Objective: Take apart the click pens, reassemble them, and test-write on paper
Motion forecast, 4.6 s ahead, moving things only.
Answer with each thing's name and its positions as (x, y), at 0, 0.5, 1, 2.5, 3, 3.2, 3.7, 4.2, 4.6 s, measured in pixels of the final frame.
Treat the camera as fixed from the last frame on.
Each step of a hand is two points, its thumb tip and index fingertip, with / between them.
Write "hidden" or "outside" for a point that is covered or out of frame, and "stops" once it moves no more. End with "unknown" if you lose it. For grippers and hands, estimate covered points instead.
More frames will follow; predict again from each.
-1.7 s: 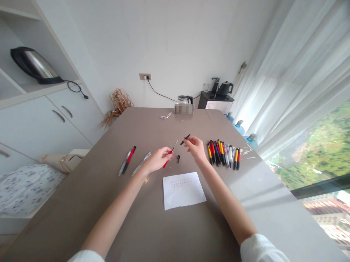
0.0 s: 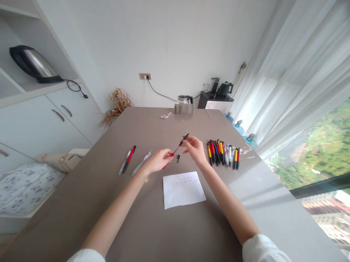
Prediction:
red click pen barrel: (168, 161) (169, 155) stops
black pen grip section: (184, 139) (176, 146) (176, 147) (179, 148) (177, 151) stops
right hand: (185, 142)/(183, 138) (179, 146)/(178, 142) (179, 146)/(177, 146) (180, 150)/(180, 148) (182, 148)/(184, 155) (181, 149)/(182, 153) (182, 149)/(183, 154) (183, 152)/(181, 152) (180, 148)/(185, 159)

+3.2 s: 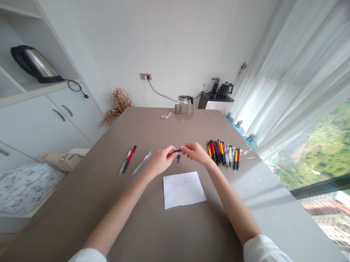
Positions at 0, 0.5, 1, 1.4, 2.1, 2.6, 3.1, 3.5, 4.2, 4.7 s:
red click pen barrel: (170, 154) (170, 154) (170, 154) (170, 155) (172, 153) (172, 154) (172, 155) (174, 155) (166, 153) (164, 144)
black pen grip section: (177, 151) (177, 151) (179, 151) (177, 152) (177, 152) (176, 153) (175, 154) (178, 154) (169, 141) (155, 134)
black pen clicker cap: (178, 158) (178, 158) (178, 158) (178, 158) (178, 158) (178, 158) (178, 158) (178, 158) (178, 160) (171, 157)
left hand: (177, 154)/(177, 154) (178, 154)/(177, 153) (176, 153)/(175, 156) (177, 154)/(176, 153) (174, 152)/(174, 155) (174, 152)/(173, 157) (172, 152)/(175, 152) (173, 156)/(180, 152) (170, 148)/(169, 144) (162, 140)/(160, 135)
right hand: (182, 149)/(182, 153) (183, 149)/(183, 154) (183, 152)/(181, 152) (181, 148)/(185, 159) (180, 150)/(184, 158) (179, 153)/(179, 153) (181, 154)/(181, 156) (183, 152)/(187, 161) (179, 157)/(178, 154) (175, 157)/(176, 155)

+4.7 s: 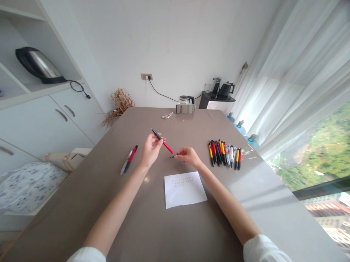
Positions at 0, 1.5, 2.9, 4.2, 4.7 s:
red click pen barrel: (165, 144) (168, 143) (185, 151) (201, 149) (208, 176)
black pen grip section: (156, 134) (157, 137) (180, 165) (188, 157) (194, 177)
black pen clicker cap: (172, 156) (177, 149) (190, 140) (211, 141) (220, 174)
left hand: (163, 140)/(161, 135) (165, 142)/(163, 138) (185, 163)/(186, 162) (199, 190)/(198, 175) (207, 234)/(197, 197)
right hand: (176, 157)/(177, 155) (178, 152)/(176, 150) (194, 136)/(185, 144) (193, 143)/(186, 153) (187, 177)/(191, 177)

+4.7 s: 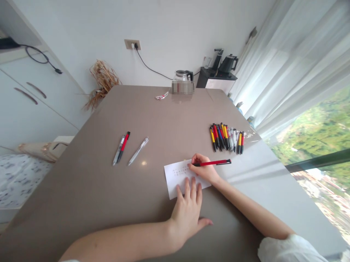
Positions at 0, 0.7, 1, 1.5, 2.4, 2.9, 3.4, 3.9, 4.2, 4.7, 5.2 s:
red click pen barrel: (213, 163) (204, 161) stops
black pen clicker cap: (227, 162) (215, 156) (214, 156) (214, 155) (214, 155) (214, 155) (214, 155) (214, 155) (214, 154) stops

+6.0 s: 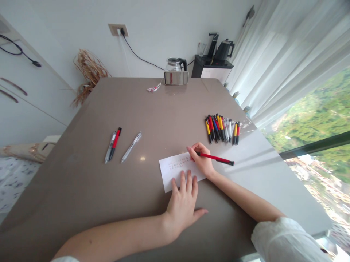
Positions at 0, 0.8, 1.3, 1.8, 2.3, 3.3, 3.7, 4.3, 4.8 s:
red click pen barrel: (216, 159) (196, 148) (196, 147) (219, 126) (213, 128) (204, 125) (200, 127) (200, 124) (203, 122)
black pen grip section: (201, 154) (199, 139) (200, 138) (224, 131) (215, 136) (209, 136) (203, 135) hidden hidden
black pen clicker cap: (231, 163) (192, 157) (192, 157) (203, 133) (210, 117) (200, 117) (197, 117) (198, 117) (202, 117)
right hand: (191, 149)/(193, 151) (200, 145)/(201, 134) (202, 143)/(200, 136) (223, 135)/(223, 130) (220, 140)/(217, 137) (217, 142)/(216, 136) (217, 141)/(215, 136) (202, 130)/(202, 128) (206, 130)/(206, 131)

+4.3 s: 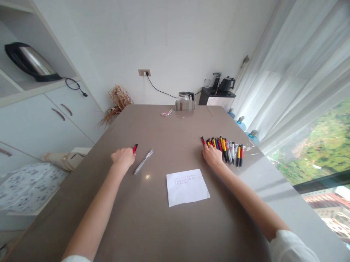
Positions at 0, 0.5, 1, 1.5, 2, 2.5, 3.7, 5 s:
clear click pen with grey grip: (143, 162) (143, 162) (143, 161) (160, 150) (175, 146) (176, 147) (178, 144) (183, 146)
left hand: (136, 154)/(131, 154) (135, 155)/(130, 154) (149, 156)/(141, 159) (159, 153)/(157, 153) (171, 147)/(172, 145) (171, 148)/(173, 147) (168, 144)/(161, 152) (179, 150)/(182, 149)
right hand: (206, 150)/(207, 148) (210, 150)/(210, 151) (208, 150)/(211, 151) (193, 145)/(194, 140) (186, 152)/(183, 153) (186, 153)/(182, 151) (192, 141)/(191, 149) (192, 139)/(190, 149)

